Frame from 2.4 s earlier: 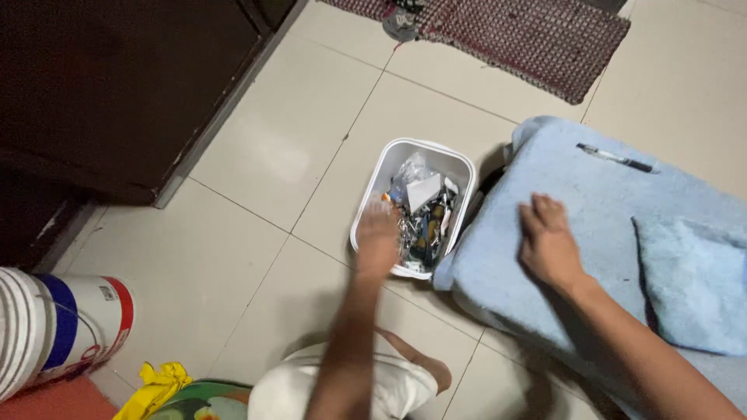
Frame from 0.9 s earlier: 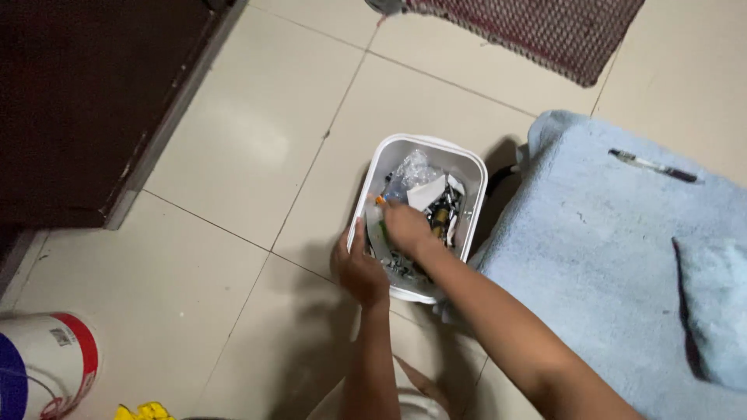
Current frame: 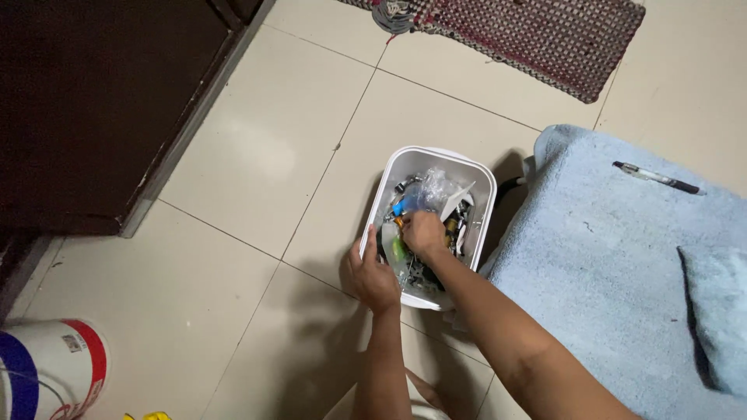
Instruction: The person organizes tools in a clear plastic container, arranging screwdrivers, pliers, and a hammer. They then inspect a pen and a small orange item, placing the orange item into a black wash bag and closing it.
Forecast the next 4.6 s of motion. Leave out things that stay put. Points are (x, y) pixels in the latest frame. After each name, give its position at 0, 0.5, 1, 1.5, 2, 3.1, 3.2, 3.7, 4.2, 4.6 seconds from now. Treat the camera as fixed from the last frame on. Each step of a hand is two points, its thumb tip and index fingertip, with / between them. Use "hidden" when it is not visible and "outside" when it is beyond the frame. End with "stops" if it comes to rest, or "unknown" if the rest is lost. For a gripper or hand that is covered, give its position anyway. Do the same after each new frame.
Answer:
orange lighter: (399, 222) (399, 227) (406, 227) (693, 407) outside outside outside outside outside outside
left hand: (373, 261)/(372, 226) (370, 262)/(370, 229) (373, 265)/(371, 231) (586, 276)/(577, 271) outside outside outside outside outside outside
right hand: (409, 226)/(404, 220) (406, 245)/(401, 226) (416, 239)/(414, 225) outside outside outside outside outside outside outside

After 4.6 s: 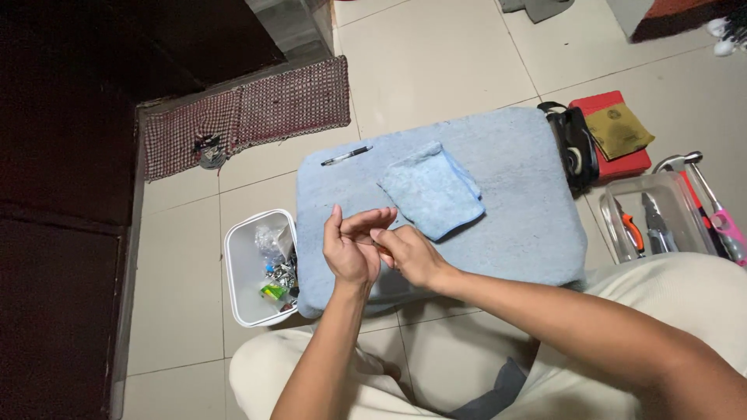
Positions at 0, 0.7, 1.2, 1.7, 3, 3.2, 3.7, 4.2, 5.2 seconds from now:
orange lighter: (386, 247) (380, 248) (381, 251) (386, 247) (395, 238) (395, 233) (387, 217) (397, 209) (388, 228)
left hand: (333, 212)/(376, 215) (315, 210)/(354, 202) (323, 212)/(364, 204) (313, 209)/(354, 189) (387, 215)/(407, 214) (359, 208)/(400, 212) (363, 207)/(387, 204) (380, 220)/(387, 215) (378, 217)/(393, 211)
right hand: (377, 230)/(398, 265) (377, 228)/(393, 267) (382, 233)/(391, 265) (388, 219)/(399, 268) (408, 201)/(381, 234) (410, 199)/(375, 225) (383, 224)/(383, 234) (412, 215)/(412, 179) (418, 204)/(429, 238)

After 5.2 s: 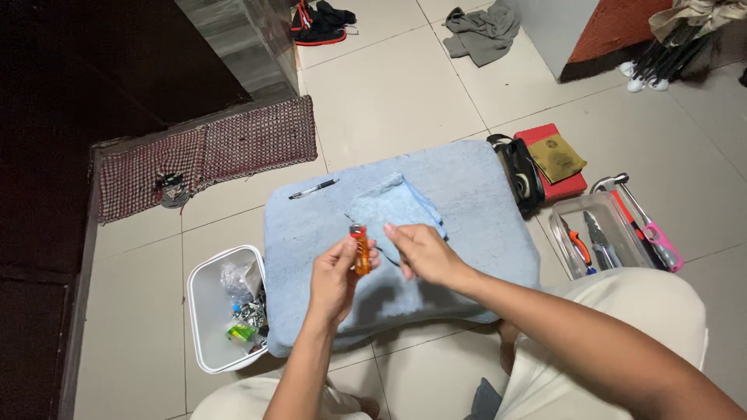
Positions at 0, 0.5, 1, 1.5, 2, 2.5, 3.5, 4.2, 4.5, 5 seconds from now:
orange lighter: (361, 251) (381, 255) (382, 249) (434, 224) (580, 169) (563, 184) (557, 163) (525, 179) (449, 264) (397, 308)
black wash bag: (518, 174) (518, 174) (518, 174) (518, 174) (518, 174) (518, 174) (529, 150) (464, 196) (391, 277) (339, 341)
left hand: (350, 241)/(365, 235) (376, 249)/(389, 242) (374, 247)/(389, 231) (430, 249)/(426, 223) (547, 192)/(552, 180) (532, 191)/(518, 183) (534, 159)/(523, 162) (382, 208)/(393, 202) (341, 268)/(374, 255) (296, 296)/(339, 291)
right hand: (387, 227)/(400, 258) (389, 217)/(410, 247) (394, 220)/(381, 224) (439, 218)/(432, 231) (598, 165)/(584, 163) (557, 183)/(557, 182) (547, 163)/(553, 162) (499, 186)/(512, 194) (424, 273)/(438, 278) (367, 314)/(360, 300)

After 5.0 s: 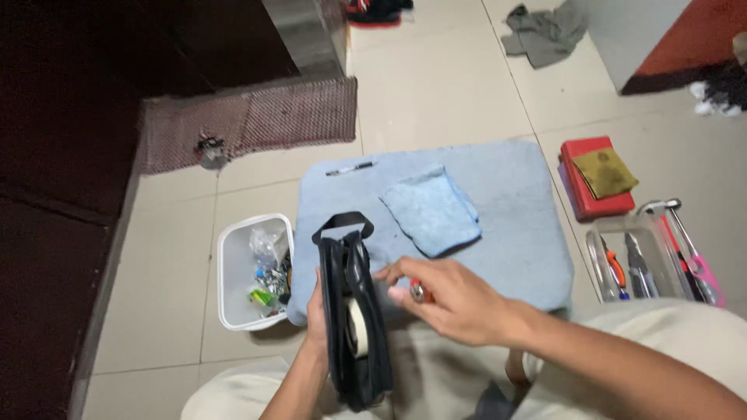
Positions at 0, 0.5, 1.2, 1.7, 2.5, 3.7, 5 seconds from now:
orange lighter: (421, 293) (417, 298) hidden hidden (446, 275) (415, 283) (390, 339)
black wash bag: (354, 317) (389, 315) (391, 328) (392, 310) (381, 308) (377, 305) (368, 291)
left hand: (319, 267)/(360, 269) (367, 266)/(395, 279) (343, 262)/(399, 275) (349, 267)/(387, 274) (334, 263)/(385, 259) (328, 263)/(364, 263) (321, 257)/(368, 249)
right hand: (392, 294)/(385, 279) (408, 294)/(393, 275) (423, 307)/(412, 299) (424, 338)/(422, 327) (433, 248)/(421, 255) (422, 260)/(417, 249) (396, 363)/(393, 334)

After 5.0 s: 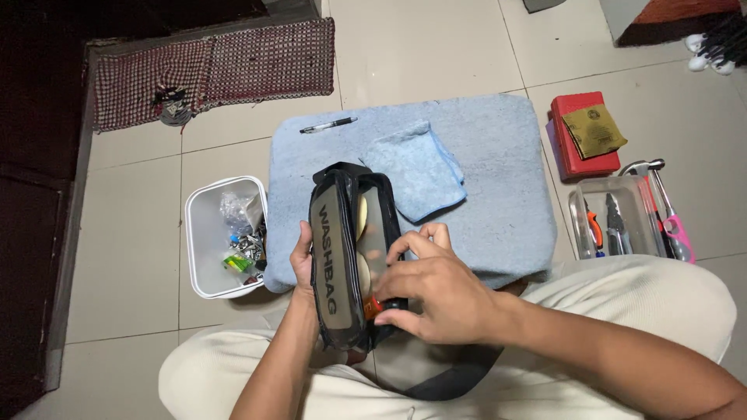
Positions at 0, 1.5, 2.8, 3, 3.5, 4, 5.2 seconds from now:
black wash bag: (353, 257) (353, 249) (391, 209) (395, 208) (529, 157) (618, 133) (544, 120)
left hand: (301, 222)/(352, 213) (304, 231)/(340, 220) (343, 245)/(347, 210) (352, 236)/(361, 205) (477, 172)/(505, 156) (566, 146)/(589, 156) (505, 145)/(518, 147)
right hand: (380, 331)/(378, 302) (378, 279)/(375, 229) (405, 254)/(400, 238) (411, 256)/(406, 238) (540, 210)/(535, 184) (635, 171)/(636, 157) (578, 146)/(585, 126)

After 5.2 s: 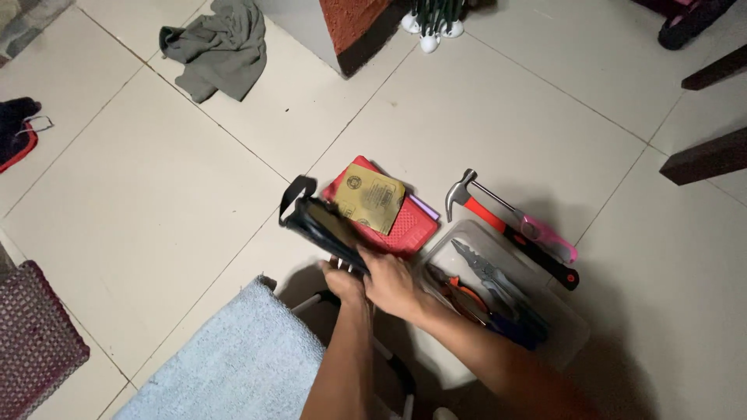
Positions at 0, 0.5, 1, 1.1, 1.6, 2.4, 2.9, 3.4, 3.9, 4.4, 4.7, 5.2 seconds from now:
black wash bag: (328, 232) (337, 236) (343, 241) (344, 239) (349, 238) (358, 248) (354, 244) (350, 245) (353, 244) (347, 244) (375, 249) (375, 249)
yellow-brown sandpaper sheet: (369, 197) (369, 197) (369, 197) (369, 197) (369, 197) (376, 197) (374, 200) (377, 209) (373, 209) (387, 218) stops
left hand: (321, 263)/(338, 248) (325, 253)/(353, 243) (320, 250)/(342, 238) (326, 245)/(328, 241) (333, 245)/(326, 236) (354, 267)/(354, 261) (354, 265)/(355, 256) (356, 260)/(339, 256) (358, 261)/(333, 253) (354, 269)/(313, 239) outside/(218, 380) outside
right hand: (370, 275)/(361, 243) (365, 275)/(361, 248) (362, 279)/(372, 258) (363, 269)/(375, 255) (375, 249)/(387, 249) (371, 244)/(374, 195) (380, 253)/(370, 204) (366, 247)/(379, 205) (368, 243)/(382, 193) (367, 245)/(379, 199) (348, 335)/(356, 293) outside

